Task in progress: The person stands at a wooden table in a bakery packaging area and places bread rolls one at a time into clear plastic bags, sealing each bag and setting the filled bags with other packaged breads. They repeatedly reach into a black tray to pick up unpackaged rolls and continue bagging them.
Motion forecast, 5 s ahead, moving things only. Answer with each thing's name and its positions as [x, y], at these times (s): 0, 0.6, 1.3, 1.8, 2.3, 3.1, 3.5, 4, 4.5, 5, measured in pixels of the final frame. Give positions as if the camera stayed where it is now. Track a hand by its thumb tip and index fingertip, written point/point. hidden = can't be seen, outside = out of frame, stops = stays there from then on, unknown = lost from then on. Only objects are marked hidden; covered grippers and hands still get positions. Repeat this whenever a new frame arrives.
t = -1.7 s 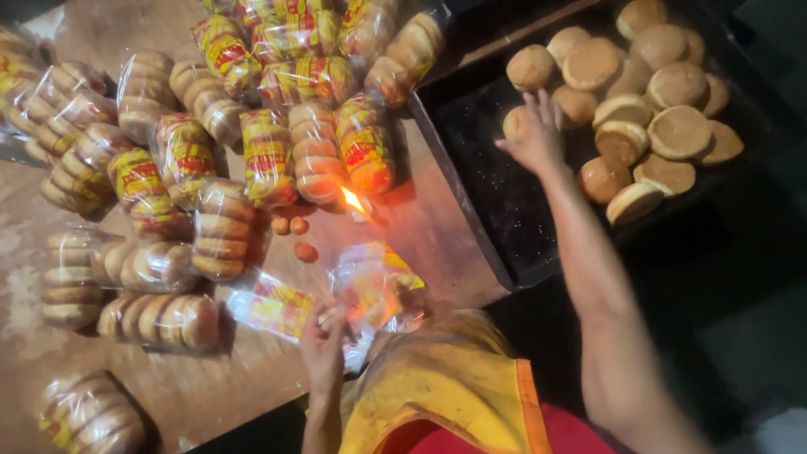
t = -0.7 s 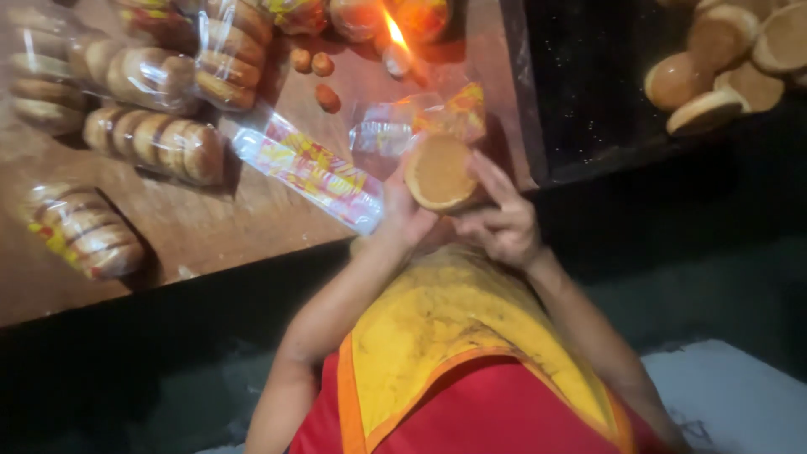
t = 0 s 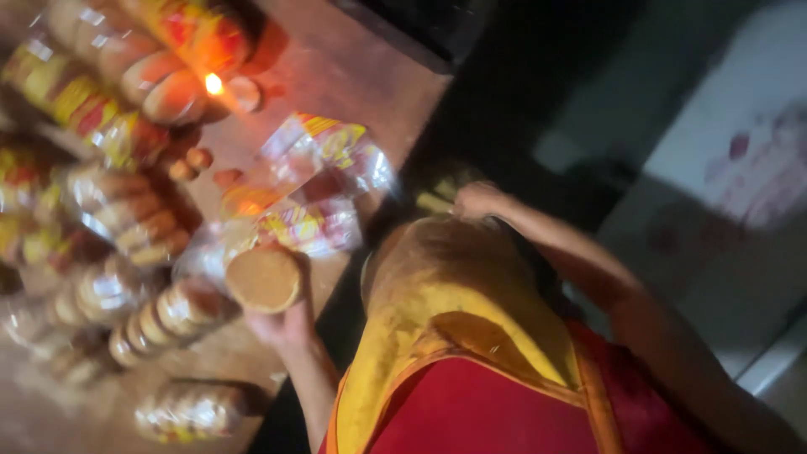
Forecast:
round bread roll: [265, 279] [277, 274] [344, 184] [405, 210] [388, 219] [304, 249] [256, 266] hidden hidden hidden
round bread roll: outside outside outside outside outside outside outside outside [453, 166] [475, 182]
clear plastic bag with yellow and red print: [271, 187] [271, 187] [271, 187] [317, 184] [330, 213] [331, 194] [288, 234] [255, 269] [254, 260] [254, 260]
left hand: [237, 276]/[247, 248] [245, 264]/[259, 239] [301, 182]/[322, 158] [284, 225]/[289, 227] [338, 248]/[329, 243] [357, 240]/[342, 233] [229, 266]/[229, 267] [185, 318]/[163, 319] [374, 275]/[358, 258] [390, 288]/[376, 274]
right hand: [449, 210]/[462, 211] [436, 113]/[445, 93] [406, 126]/[408, 91] [434, 233]/[395, 169] [388, 242]/[364, 204] [381, 208]/[377, 202] [395, 13]/outside [407, 69]/outside [400, 253]/[406, 196] [411, 262]/[422, 258]

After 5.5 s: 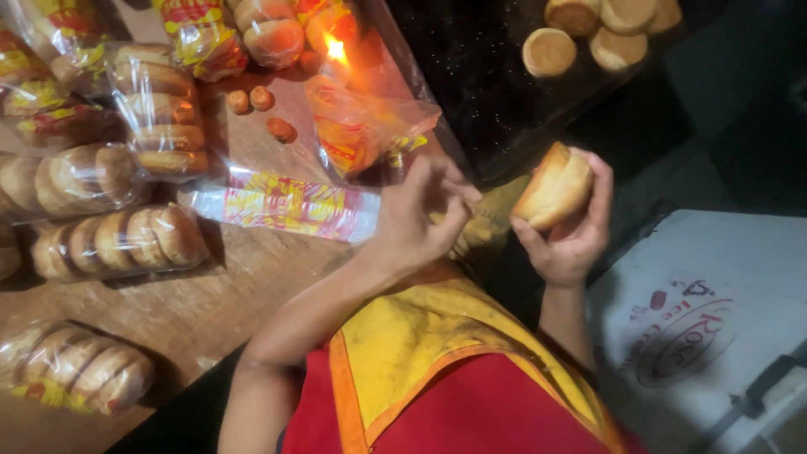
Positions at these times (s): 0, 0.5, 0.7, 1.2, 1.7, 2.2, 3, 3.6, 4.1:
round bread roll: [555, 188] [563, 192] [495, 115] [398, 99] hidden hidden hidden hidden hidden
round bread roll: [549, 53] [549, 53] [549, 53] [549, 53] [549, 53] [549, 53] [397, 107] hidden hidden
round bread roll: [572, 13] [572, 13] [572, 13] [572, 13] [572, 13] [572, 13] [572, 13] [572, 13] [577, 35]
clear plastic bag with yellow and red print: [362, 129] [362, 129] [362, 129] [354, 147] [370, 150] [359, 117] [352, 123] [354, 114] [348, 155]
left hand: [460, 197]/[456, 178] [369, 130]/[345, 116] [344, 91]/[296, 67] [335, 86]/[328, 88] [335, 100]/[329, 99] [297, 117]/[294, 118] [311, 107]/[303, 99] [300, 122]/[293, 115] [314, 148]/[312, 146]
right hand: [515, 219]/[582, 156] [608, 203]/[530, 156] [491, 166]/[518, 81] [387, 131]/[383, 73] [340, 149]/[356, 150] [470, 28]/[480, 27] [432, 124]/[416, 65] [385, 95]/[379, 92] [585, 44]/[583, 33]

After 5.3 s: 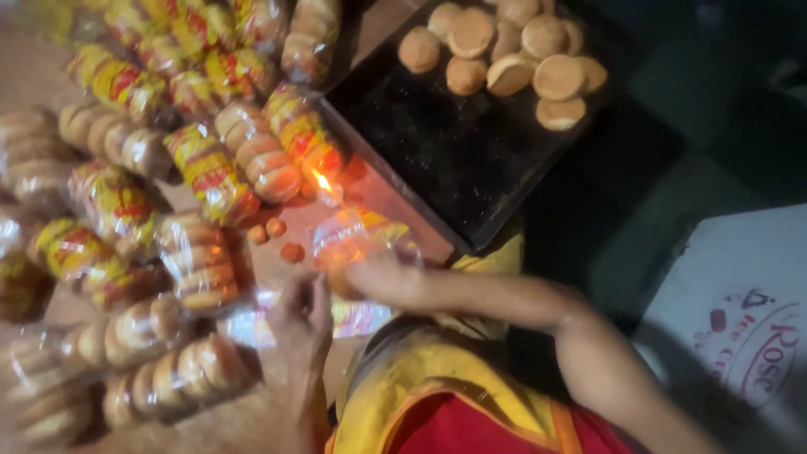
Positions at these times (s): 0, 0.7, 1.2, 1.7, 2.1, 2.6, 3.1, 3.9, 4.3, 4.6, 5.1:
round bread roll: [559, 77] [587, 93] [359, 262] [389, 258] [405, 255] [412, 252] [392, 259] [376, 277] [385, 253] [385, 262] [399, 291]
clear plastic bag with yellow and red print: [351, 267] [358, 278] [356, 257] [360, 252] [383, 291] [403, 278] [386, 278] [386, 271] [396, 251] [392, 258] [406, 289]
left hand: [322, 278]/[319, 276] [311, 284]/[308, 282] [329, 249]/[326, 251] [341, 248]/[339, 247] [348, 310]/[360, 266] [396, 326]/[373, 263] [381, 327]/[357, 260] [409, 300]/[362, 243] [367, 282]/[366, 227] [332, 238]/[355, 214] [370, 274]/[377, 259]
right hand: [347, 284]/[350, 282] [578, 95]/[593, 79] [381, 276]/[368, 229] [358, 285]/[358, 260] [444, 243]/[441, 241] [437, 245]/[436, 244] [427, 238]/[426, 243] [400, 300]/[381, 277] [413, 240]/[387, 225] [420, 214]/[386, 220] [418, 233]/[383, 254]

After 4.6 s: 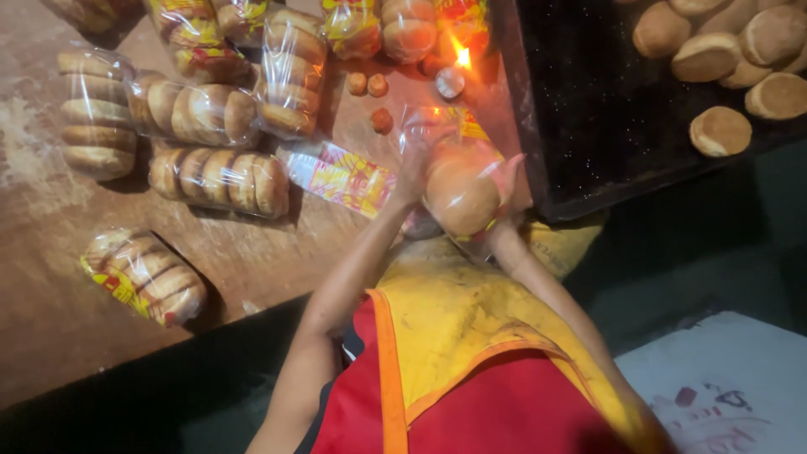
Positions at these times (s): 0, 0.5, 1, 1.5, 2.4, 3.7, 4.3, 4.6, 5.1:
round bread roll: [463, 197] [465, 230] [471, 214] [463, 197] hidden hidden hidden hidden hidden
clear plastic bag with yellow and red print: [464, 195] [465, 232] [471, 218] [465, 207] [438, 220] [465, 223] [462, 174] stops
left hand: [422, 146]/[450, 132] [436, 200]/[444, 189] [443, 219]/[461, 178] [459, 246]/[478, 217] [423, 237]/[414, 225] [459, 191]/[454, 176] [446, 103]/[439, 126] [441, 104]/[440, 128] [440, 114]/[437, 128]
right hand: [516, 166]/[470, 156] [515, 183]/[458, 187] [531, 180]/[476, 174] [538, 173]/[477, 160] [449, 222]/[450, 217] [466, 193]/[468, 189] [459, 91]/[468, 115] [455, 86]/[459, 112] [459, 103]/[465, 120]

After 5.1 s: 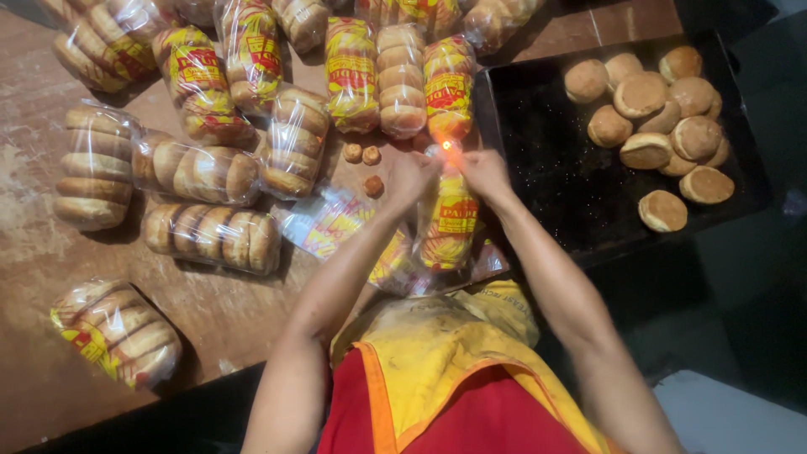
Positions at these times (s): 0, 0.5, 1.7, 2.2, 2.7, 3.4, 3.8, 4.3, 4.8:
round bread roll: [662, 211] [662, 211] [662, 211] [662, 211] [662, 211] [605, 184] [498, 235] hidden hidden
clear plastic bag with yellow and red print: [450, 217] [440, 250] [169, 278] [169, 268] stops
clear plastic bag with yellow and red print: [479, 262] [479, 262] [479, 262] [443, 207] [457, 225] [437, 209] [450, 239] [464, 214] [439, 198]
left hand: [437, 164]/[432, 176] [433, 202]/[429, 199] [201, 261]/[135, 250] [403, 185]/[386, 174] [447, 224]/[427, 225] [412, 210]/[411, 195] [466, 216]/[472, 208] [517, 266]/[518, 256] [445, 192]/[446, 186]
right hand: [452, 157]/[456, 172] [466, 231]/[470, 211] [440, 238]/[445, 216] [467, 228]/[479, 210] [459, 229]/[461, 228] [624, 193]/[612, 182] [504, 259]/[512, 226] [459, 245]/[451, 236] [445, 216]/[432, 208]

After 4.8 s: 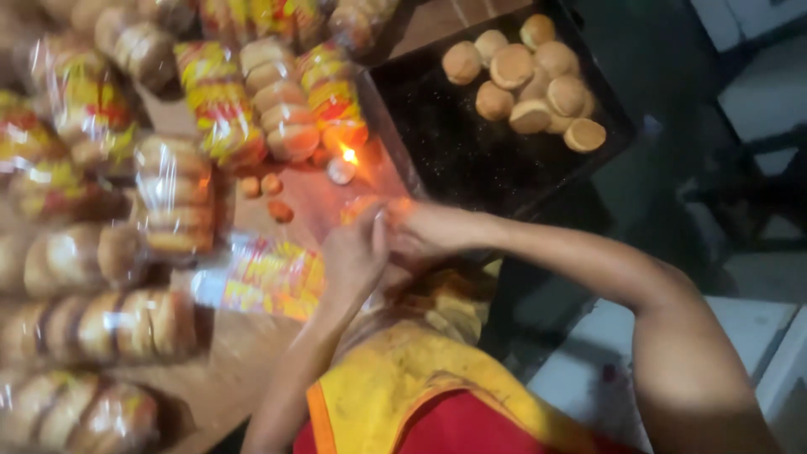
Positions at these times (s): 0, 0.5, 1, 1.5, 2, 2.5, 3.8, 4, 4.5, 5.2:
round bread roll: [512, 66] [531, 62] [529, 161] [548, 241] [541, 264] [537, 269] hidden hidden hidden hidden
round bread roll: [494, 101] [494, 101] [494, 101] [494, 101] [494, 101] [494, 101] [494, 101] [494, 101] [494, 101] [526, 113]
clear plastic bag with yellow and red print: [378, 221] [388, 224] [364, 208] [364, 208] [364, 208] [364, 208] [377, 208] [366, 223] [356, 219] [365, 248]
left hand: [383, 217]/[382, 209] [363, 218]/[355, 210] [500, 238]/[490, 163] [541, 297]/[543, 213] [530, 317]/[531, 225] [503, 259]/[530, 242] [356, 203]/[351, 204] [360, 212]/[355, 210] [344, 220]/[342, 219] [347, 251]/[340, 249]
right hand: [390, 241]/[375, 237] [507, 83]/[547, 39] [498, 187]/[560, 122] [541, 283]/[574, 208] [572, 273]/[578, 233] [551, 303]/[568, 232] [376, 240]/[366, 225] [364, 246]/[364, 238] [362, 236]/[362, 233] [546, 99]/[523, 89]

